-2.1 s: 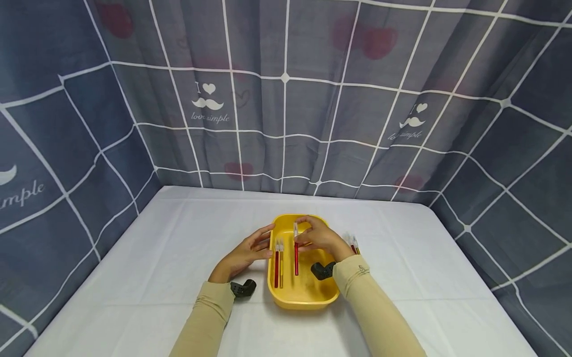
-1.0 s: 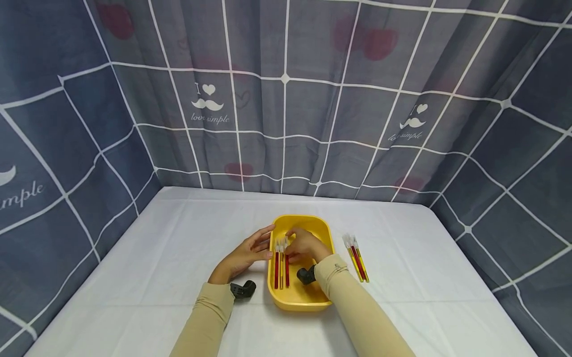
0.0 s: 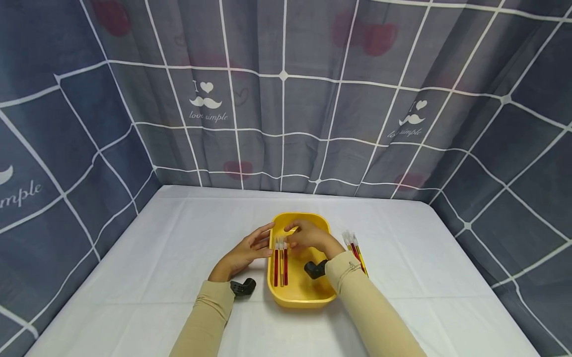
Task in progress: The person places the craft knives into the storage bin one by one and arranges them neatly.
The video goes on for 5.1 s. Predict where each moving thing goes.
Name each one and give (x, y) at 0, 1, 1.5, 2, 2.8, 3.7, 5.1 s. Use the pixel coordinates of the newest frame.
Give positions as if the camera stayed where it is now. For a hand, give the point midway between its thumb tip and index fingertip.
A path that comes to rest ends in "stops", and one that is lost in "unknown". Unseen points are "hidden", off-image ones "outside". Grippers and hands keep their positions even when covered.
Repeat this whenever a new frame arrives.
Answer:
right hand: (282, 238) (305, 224) (326, 227) (344, 227) (359, 232) (358, 247) (358, 237)

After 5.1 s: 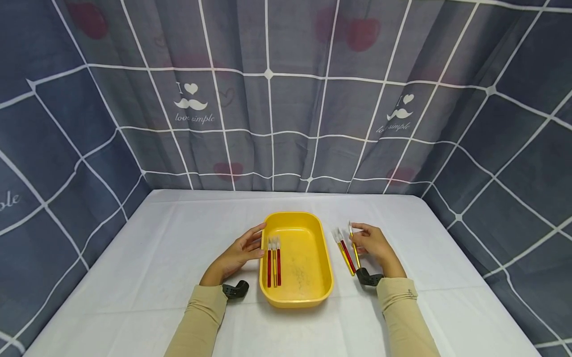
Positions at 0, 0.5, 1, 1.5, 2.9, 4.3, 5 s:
yellow craft knife: (355, 247) (350, 243) (341, 240) (334, 241) (307, 243) (286, 250) (284, 257)
right hand: (350, 234) (346, 230) (338, 229) (331, 230) (302, 231) (282, 240) (280, 245)

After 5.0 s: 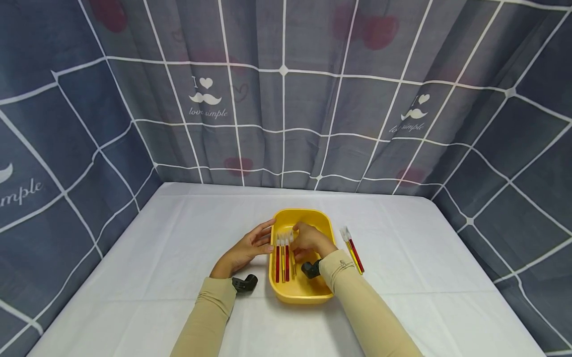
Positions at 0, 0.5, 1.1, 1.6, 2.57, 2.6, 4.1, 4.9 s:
right hand: (289, 241) (289, 243) (290, 233) (301, 224) (347, 215) (349, 215) (355, 241) (354, 248)

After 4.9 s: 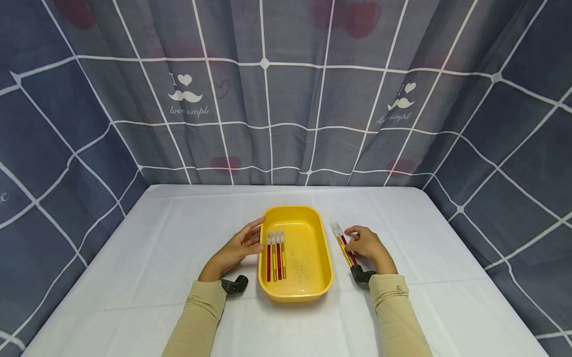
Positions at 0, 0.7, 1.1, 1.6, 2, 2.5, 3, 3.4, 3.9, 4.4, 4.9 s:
red craft knife: (347, 246) (348, 242) (348, 240) (343, 234) (341, 234) (335, 233) (329, 234) (319, 236) (304, 238) (295, 242) (291, 246)
right hand: (345, 244) (346, 240) (344, 235) (340, 230) (336, 226) (331, 225) (325, 227) (314, 228) (300, 231) (291, 235) (288, 239)

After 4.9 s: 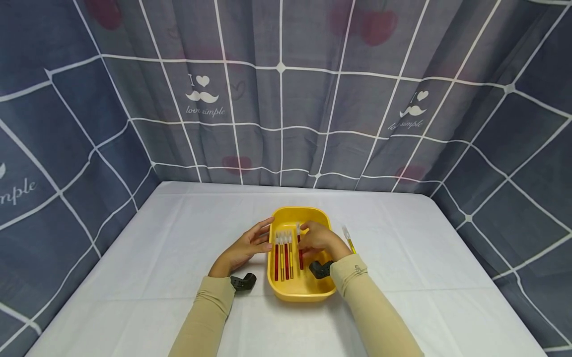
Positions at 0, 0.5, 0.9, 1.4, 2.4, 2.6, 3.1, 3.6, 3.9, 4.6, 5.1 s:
right hand: (297, 240) (293, 247) (292, 247) (296, 241) (303, 225) (309, 221) (330, 217) (341, 221) (344, 225) (348, 232) (351, 238)

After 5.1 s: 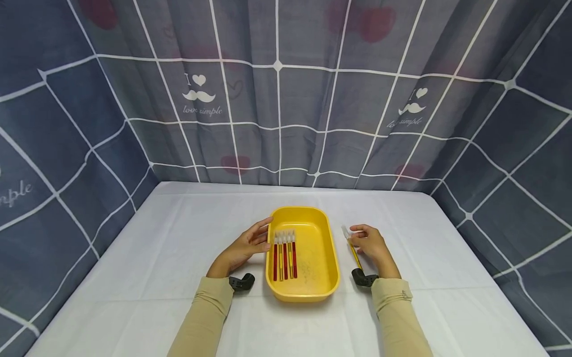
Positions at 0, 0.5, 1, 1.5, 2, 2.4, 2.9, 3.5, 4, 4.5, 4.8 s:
yellow craft knife: (352, 249) (353, 248) (352, 247) (354, 242) (349, 236) (345, 235) (332, 234) (310, 238) (304, 241) (299, 244) (298, 249)
right hand: (350, 237) (349, 243) (350, 245) (349, 234) (346, 229) (341, 225) (328, 222) (307, 229) (301, 231) (298, 234) (297, 239)

